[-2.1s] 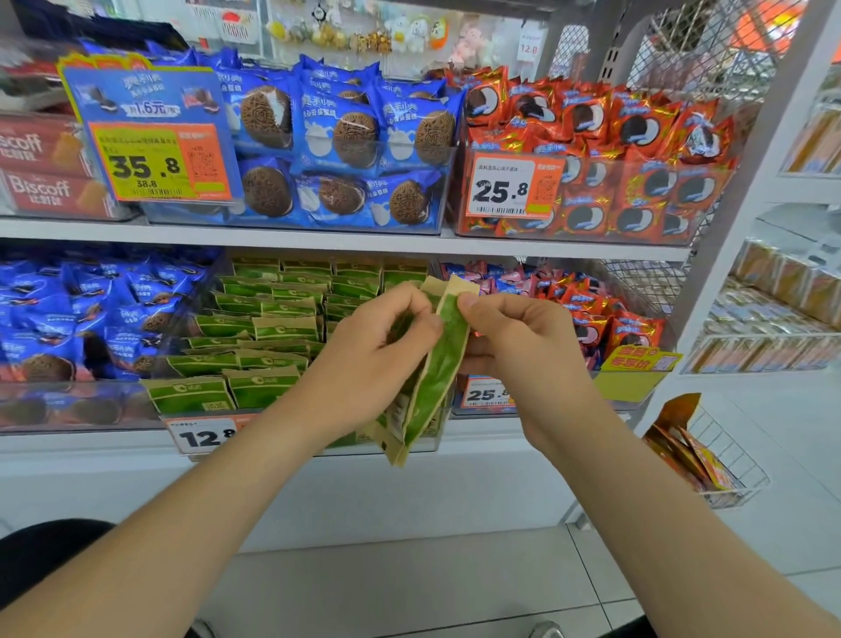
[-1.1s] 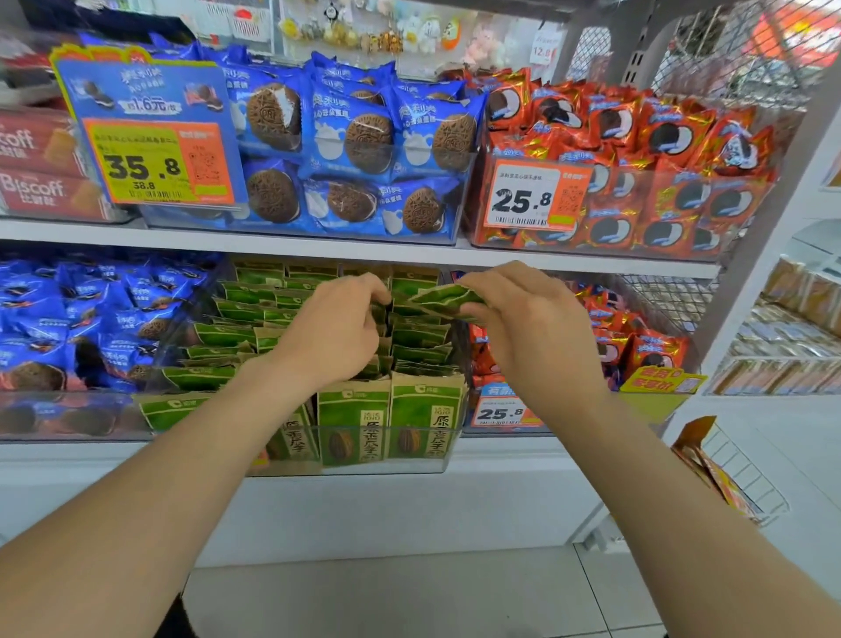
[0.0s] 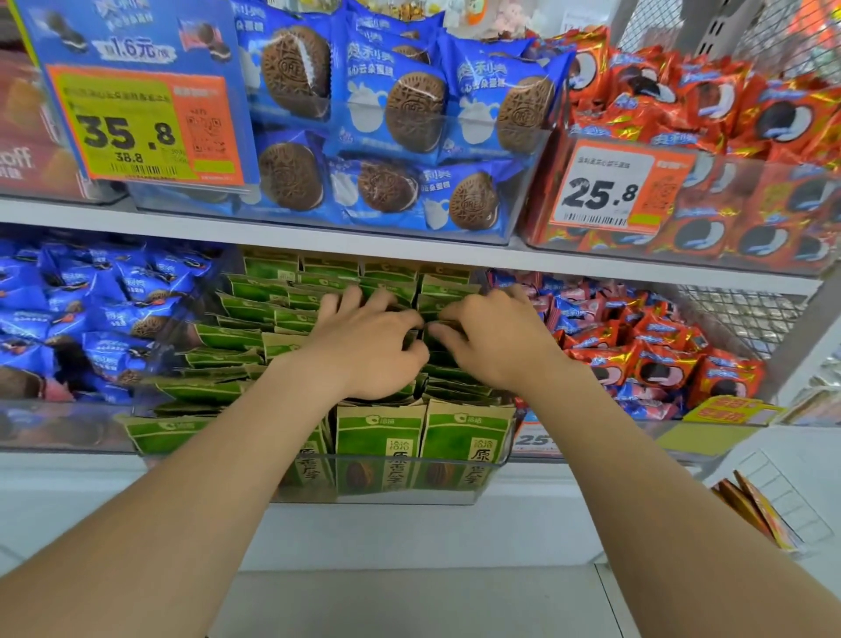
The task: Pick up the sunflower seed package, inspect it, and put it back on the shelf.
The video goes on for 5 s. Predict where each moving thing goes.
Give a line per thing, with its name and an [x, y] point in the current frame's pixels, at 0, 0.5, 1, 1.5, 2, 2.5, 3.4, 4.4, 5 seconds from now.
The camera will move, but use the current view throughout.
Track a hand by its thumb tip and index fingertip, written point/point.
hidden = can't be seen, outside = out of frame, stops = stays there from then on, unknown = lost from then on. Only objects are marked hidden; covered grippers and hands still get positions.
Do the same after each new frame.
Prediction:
green sunflower seed packet: hidden [442, 315] [471, 307] [516, 401] [481, 400] [513, 410] [523, 321] [497, 298] [522, 309]
left hand: [423, 339]/[425, 318] [426, 348]/[433, 324] [412, 339]/[424, 324] [501, 303]/[515, 337] [482, 296]/[476, 310] [506, 328]/[525, 343] [510, 374]/[518, 387] [465, 362]/[467, 322] [519, 415]/[504, 320]
right hand: [443, 321]/[447, 330] [471, 317]/[457, 312] [519, 303]/[518, 300] [578, 304]/[561, 308] [537, 329]/[498, 336] [551, 320]/[514, 356] [563, 334]/[536, 386] [549, 351]/[513, 346] [547, 361]/[527, 358]

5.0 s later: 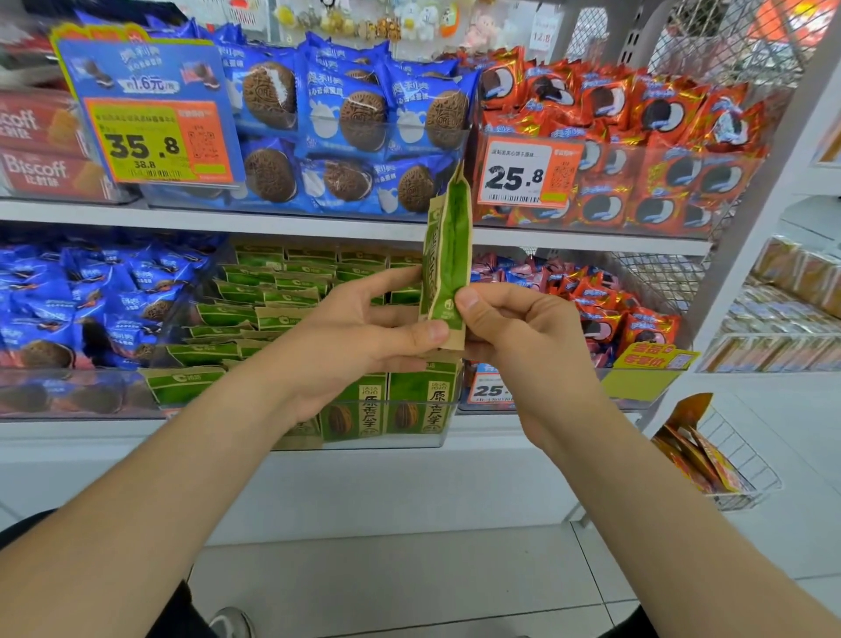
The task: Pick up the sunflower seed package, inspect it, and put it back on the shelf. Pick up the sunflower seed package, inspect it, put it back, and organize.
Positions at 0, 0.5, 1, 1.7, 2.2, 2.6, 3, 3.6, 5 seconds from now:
green sunflower seed packet: [447, 263] [445, 322] [439, 338] [442, 320] [446, 260] [406, 287] [404, 294] [408, 299] hidden
left hand: [444, 338]/[438, 275] [462, 312]/[449, 270] [446, 309]/[462, 296] [460, 342]/[454, 343] [376, 295]/[382, 262] [374, 306]/[376, 290] [381, 315]/[386, 299] [379, 317]/[374, 296] [367, 315]/[368, 305]
right hand: [468, 301]/[455, 302] [481, 278]/[466, 301] [494, 282]/[465, 291] [463, 333]/[484, 323] [499, 257]/[482, 237] [433, 285]/[421, 288] [441, 289]/[397, 269] [414, 329]/[408, 304] [417, 280]/[414, 277]

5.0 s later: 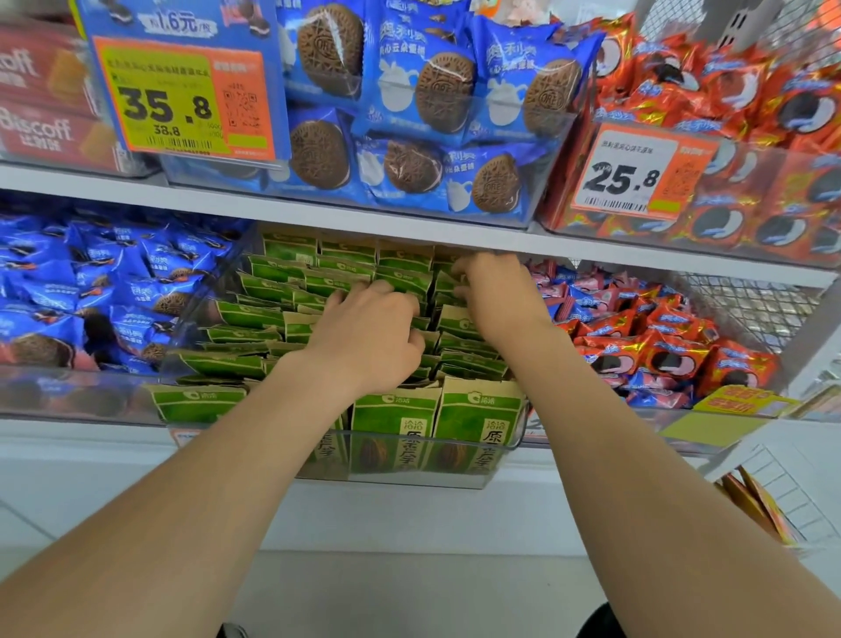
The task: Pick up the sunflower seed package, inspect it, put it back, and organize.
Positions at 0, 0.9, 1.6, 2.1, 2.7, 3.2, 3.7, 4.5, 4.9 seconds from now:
green sunflower seed packet: [451, 283] [524, 312] [471, 344] [516, 362] [465, 302] [506, 281] [519, 300] [498, 279] [502, 284]
left hand: [414, 329]/[413, 315] [420, 251]/[439, 253] [436, 253]/[439, 253] [520, 291]/[513, 332] [448, 248]/[464, 280] [499, 338]/[516, 356] [488, 343]/[490, 339] [498, 325]/[489, 291] [507, 382]/[508, 324]
right hand: [468, 289]/[464, 284] [628, 241]/[610, 231] [532, 278]/[484, 297] [564, 271]/[560, 334] [464, 371]/[490, 330] [539, 306]/[507, 340] [536, 301]/[503, 311] [536, 328]/[508, 330] [532, 329]/[519, 333]

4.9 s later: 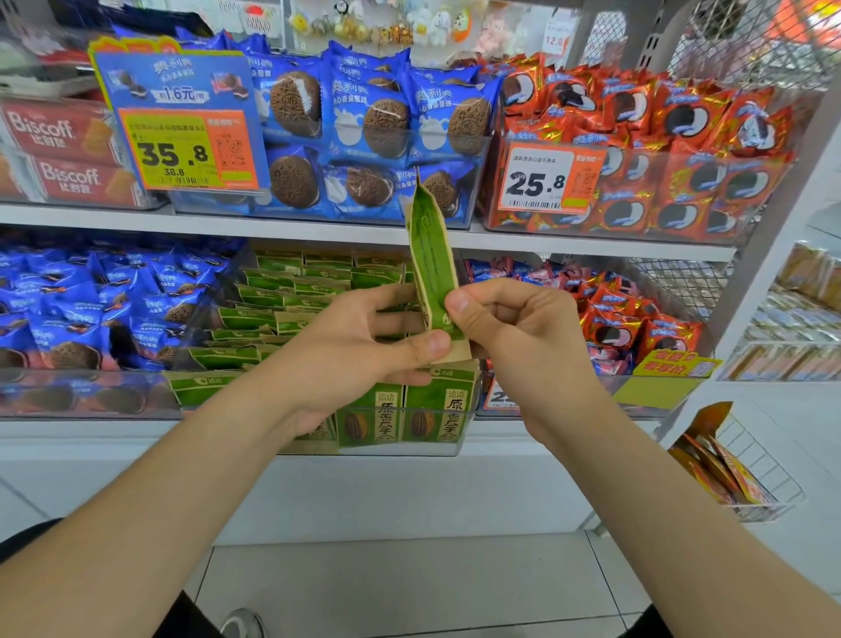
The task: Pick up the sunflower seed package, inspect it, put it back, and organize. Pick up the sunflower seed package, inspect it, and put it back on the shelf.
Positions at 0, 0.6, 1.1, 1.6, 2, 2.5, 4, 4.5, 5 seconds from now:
green sunflower seed packet: [435, 270] [424, 355] [419, 367] [446, 388] [466, 329] [434, 280] hidden hidden hidden
green sunflower seed packet: hidden hidden hidden hidden hidden hidden [411, 282] [440, 254] [424, 299]
left hand: [443, 344]/[447, 302] [424, 275]/[412, 269] [432, 291]/[440, 310] [447, 303]/[471, 336] [437, 317]/[452, 321] [383, 295]/[376, 265] [400, 316]/[388, 316] [381, 270]/[394, 272] [392, 244]/[389, 238]
right hand: [459, 302]/[451, 307] [435, 343]/[446, 345] [448, 308]/[432, 333] [449, 307]/[479, 322] [467, 337]/[482, 306] [461, 288]/[449, 265] [423, 281]/[429, 295] [484, 248]/[463, 250] [457, 236]/[437, 241]

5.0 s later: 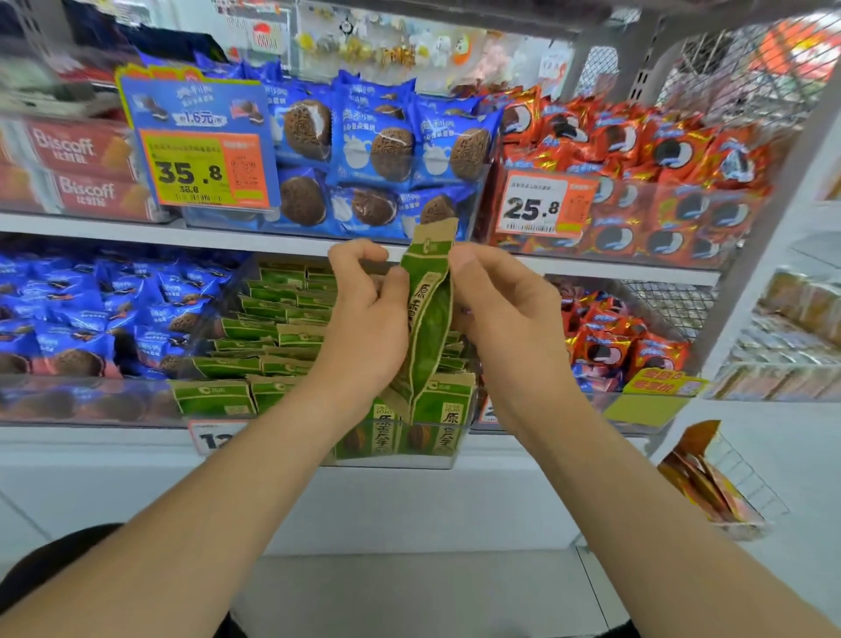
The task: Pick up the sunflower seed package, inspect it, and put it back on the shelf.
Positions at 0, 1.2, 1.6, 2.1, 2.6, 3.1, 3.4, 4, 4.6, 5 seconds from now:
green sunflower seed packet: [424, 316] [407, 305] [454, 279] [475, 278] [453, 277] [448, 276] [441, 290] [444, 347] [438, 357] [470, 380]
left hand: [395, 263]/[393, 257] [396, 264]/[414, 275] [447, 317]/[448, 322] [440, 312]/[444, 311] [437, 320]/[444, 299] [469, 339]/[467, 291] [448, 357]/[461, 302] [442, 294]/[421, 282] [439, 303]/[451, 312] [477, 350]/[480, 363]
right hand: [458, 258]/[439, 262] [400, 346]/[426, 323] [466, 286]/[460, 322] [488, 274]/[478, 283] [497, 286]/[462, 281] [475, 296]/[472, 306] [465, 308]/[452, 321] [457, 329]/[461, 348] [473, 290]/[467, 325] [468, 310]/[484, 321]

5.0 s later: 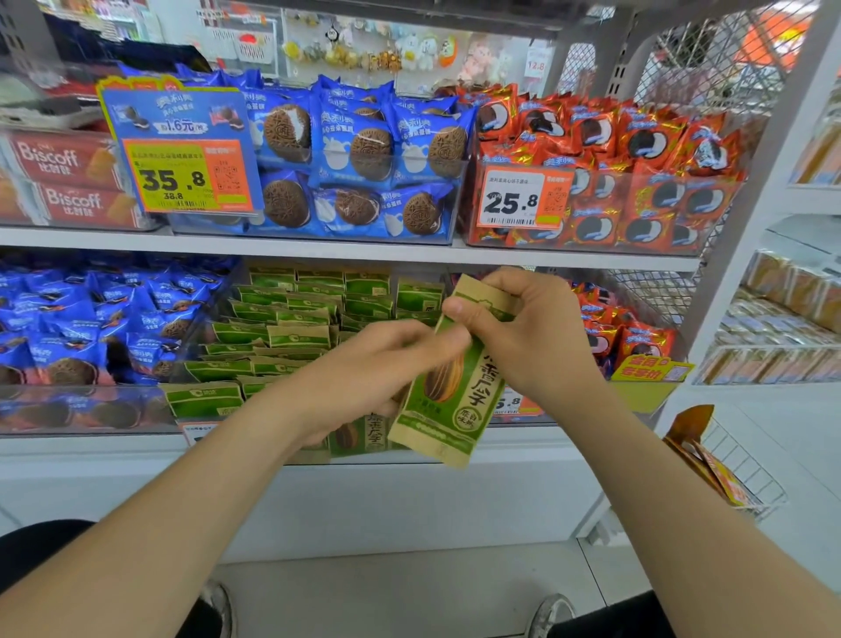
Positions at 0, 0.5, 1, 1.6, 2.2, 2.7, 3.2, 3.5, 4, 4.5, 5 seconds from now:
green sunflower seed packet: [455, 371] [441, 327] [424, 310] [414, 298] [431, 334] [460, 281] [451, 282] [432, 282] [407, 289] [408, 279] hidden
left hand: [459, 340]/[464, 354] [439, 332]/[445, 327] [416, 313]/[433, 306] [431, 312]/[440, 307] [425, 319]/[439, 314] [389, 321]/[388, 285] [410, 312]/[408, 272] [413, 316]/[417, 299] [401, 323]/[382, 295] [397, 327]/[376, 291] [371, 331]/[342, 286]
right hand: [449, 302]/[467, 312] [451, 335]/[443, 328] [439, 315]/[443, 289] [451, 318]/[446, 333] [458, 309]/[470, 276] [485, 285]/[491, 279] [471, 299]/[480, 298] [467, 298]/[468, 297] [440, 294]/[410, 275] [428, 283]/[428, 268] [376, 301]/[375, 264]

